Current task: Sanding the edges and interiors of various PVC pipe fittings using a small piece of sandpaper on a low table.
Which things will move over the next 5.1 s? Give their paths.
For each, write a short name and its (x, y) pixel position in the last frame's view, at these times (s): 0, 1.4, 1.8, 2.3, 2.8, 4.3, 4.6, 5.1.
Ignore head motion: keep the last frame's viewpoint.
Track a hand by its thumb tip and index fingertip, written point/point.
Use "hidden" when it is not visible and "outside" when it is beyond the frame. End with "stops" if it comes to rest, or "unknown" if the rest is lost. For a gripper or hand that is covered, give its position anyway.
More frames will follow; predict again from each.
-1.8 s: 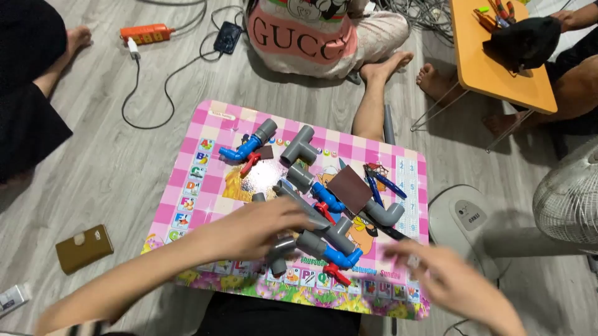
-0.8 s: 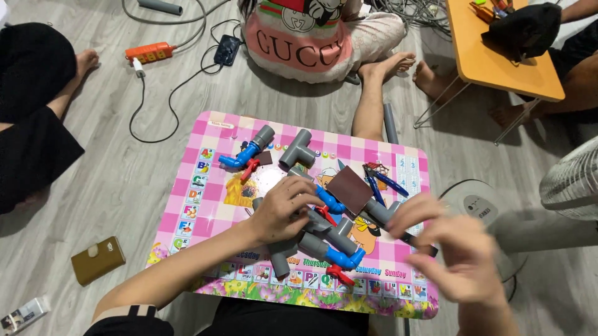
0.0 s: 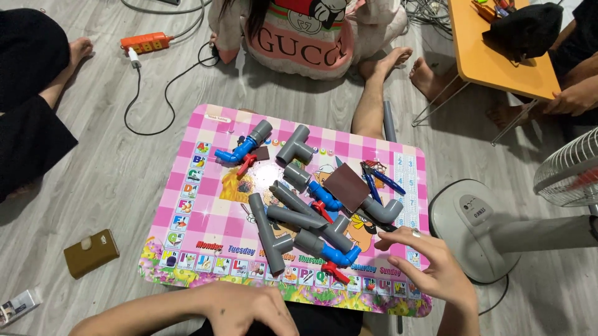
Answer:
dark red-brown sandpaper sheet: (347, 187) (347, 187) (347, 187) (347, 187) (347, 187) (349, 185) (349, 206) (326, 210)
short gray PVC pipe with angled cut end: (297, 218) (297, 218) (297, 218) (297, 218) hidden (301, 224) (304, 195) (300, 203)
left hand: outside outside outside/(292, 321) outside/(286, 328) (252, 260)/(245, 240) (301, 226)/(299, 212) (302, 205)/(304, 180) (303, 207)/(308, 186)
right hand: (392, 262)/(380, 236) (368, 246)/(362, 238) (362, 243)/(356, 238) (370, 244)/(364, 229) (361, 229)/(358, 225) (342, 193)/(354, 171) (337, 214)/(350, 193) (322, 221)/(322, 202)

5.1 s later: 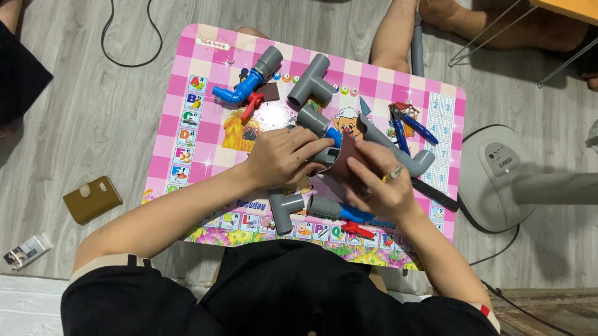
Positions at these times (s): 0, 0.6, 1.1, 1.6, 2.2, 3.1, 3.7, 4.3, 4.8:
dark red-brown sandpaper sheet: (348, 165) (338, 175) (338, 190) (337, 184) (352, 168) (361, 157) (347, 170) (353, 170) (353, 170)
left hand: (324, 165)/(330, 140) (319, 165)/(325, 140) (319, 170)/(329, 147) (322, 172)/(332, 150) (322, 170)/(332, 146) (321, 163)/(328, 134) (318, 154)/(323, 128) (321, 164)/(325, 140) (320, 166)/(326, 142)
right hand: (344, 181)/(347, 160) (333, 190)/(342, 165) (331, 216)/(338, 182) (330, 209)/(337, 180) (338, 192)/(350, 162) (347, 185)/(355, 161) (351, 183)/(357, 156) (410, 139)/(416, 130) (518, 318)/(447, 286)

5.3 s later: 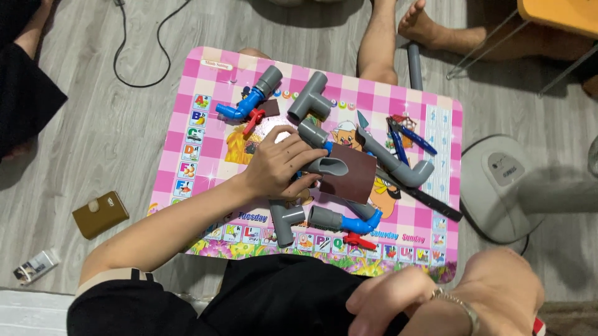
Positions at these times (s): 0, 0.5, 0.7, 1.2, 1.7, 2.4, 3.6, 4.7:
dark red-brown sandpaper sheet: (349, 175) (349, 175) (349, 175) (343, 180) (371, 167) (370, 165) (350, 172) (355, 196)
short gray PVC pipe with angled cut end: (320, 166) (323, 166) (322, 166) (317, 150) (311, 142) (316, 144) (319, 161) (317, 171)
left hand: (321, 173)/(326, 151) (326, 174)/(330, 153) (323, 176)/(327, 154) (317, 159)/(327, 133) (313, 152)/(317, 125) (313, 148)/(323, 128) (321, 155)/(333, 143) (325, 186)/(328, 181)
right hand: (374, 327)/(348, 316) outside outside (334, 208)/(345, 176) (362, 196)/(367, 172) (373, 174)/(369, 182) (346, 180)/(347, 182) (345, 184)/(347, 187)

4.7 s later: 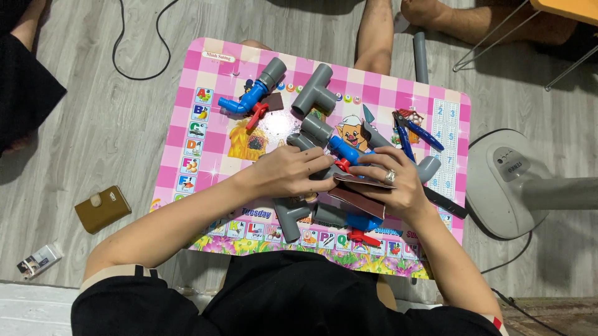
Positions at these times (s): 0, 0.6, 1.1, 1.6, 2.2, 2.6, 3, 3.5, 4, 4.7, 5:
dark red-brown sandpaper sheet: (359, 193) (363, 193) (362, 199) (412, 168) (389, 188) (385, 186) (385, 187) (386, 186) (387, 185) (388, 186) (396, 184)
short gray PVC pipe with angled cut end: (320, 168) (323, 171) (326, 173) (351, 116) (339, 152) (336, 151) (336, 150) (337, 149) (339, 149) (339, 150) (342, 142)
left hand: (328, 183)/(331, 178) (329, 185)/(337, 179) (331, 190)/(333, 183) (316, 143)/(330, 130) (312, 141)/(327, 120) (314, 143)/(325, 121) (316, 146)/(325, 123) (318, 146)/(328, 123) (316, 146)/(328, 123) (315, 145)/(328, 124) (316, 142)/(325, 106)
right hand: (349, 181)/(350, 184) (351, 186)/(354, 188) (353, 192)/(356, 195) (396, 154)/(397, 160) (385, 169)/(386, 182) (377, 168)/(381, 181) (383, 172)/(387, 186) (385, 173)/(390, 188) (384, 172)/(387, 184) (385, 174)/(384, 182) (391, 173)/(388, 182)

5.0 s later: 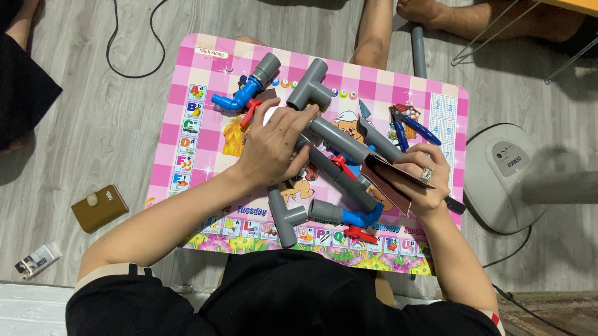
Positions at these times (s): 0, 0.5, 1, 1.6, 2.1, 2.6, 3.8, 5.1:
dark red-brown sandpaper sheet: (392, 181) (366, 188) (410, 170) (371, 181) (381, 183) (374, 185) (369, 187) (364, 174)
short gray PVC pipe with angled cut end: (338, 139) (326, 155) (326, 132) (329, 154) (336, 156) (333, 155) (334, 159) (330, 148)
left hand: (312, 140)/(320, 103) (317, 144)/(334, 134) (307, 123)/(318, 109) (320, 142)/(332, 130) (321, 144)/(337, 134) (325, 153)/(335, 137) (328, 165)/(341, 141) (329, 154)/(347, 141)
right hand: (387, 170)/(385, 180) (364, 177)/(367, 183) (397, 173)/(391, 170) (374, 174)/(372, 177) (378, 178)/(384, 182) (373, 180)/(373, 182) (371, 187)/(368, 185) (363, 177)/(365, 174)

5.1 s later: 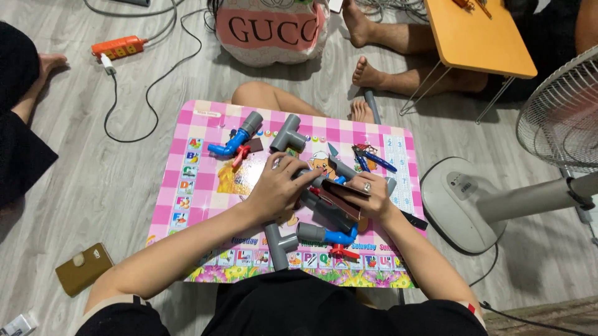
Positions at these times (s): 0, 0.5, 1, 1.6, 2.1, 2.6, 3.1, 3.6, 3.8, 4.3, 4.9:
dark red-brown sandpaper sheet: (342, 197) (336, 195) (335, 191) (331, 188) (333, 183) (331, 186) (326, 181) (328, 179) (330, 180) (347, 177) (332, 185)
short gray PVC pipe with angled cut end: (311, 177) (307, 177) (303, 179) (297, 177) (297, 181) (293, 177) (298, 177) (300, 175) (300, 175) (300, 169) (307, 181)
left hand: (310, 183)/(324, 170) (304, 183)/(315, 169) (304, 187)/(310, 170) (297, 186)/(300, 167) (300, 188)/(305, 171) (297, 180)/(301, 168) (298, 175)/(305, 168) (301, 172)/(305, 168) (300, 173)/(306, 171) (298, 174)/(299, 154) (304, 182)/(313, 175)
right hand: (341, 199)/(343, 198) (335, 193)/(341, 194) (337, 194)/(335, 192) (327, 189)/(324, 188) (323, 189)/(319, 187) (337, 187)/(352, 164) (345, 180)/(336, 184) (343, 180)/(338, 183) (347, 179)/(341, 184) (348, 186)/(358, 172) (340, 189)/(344, 183)

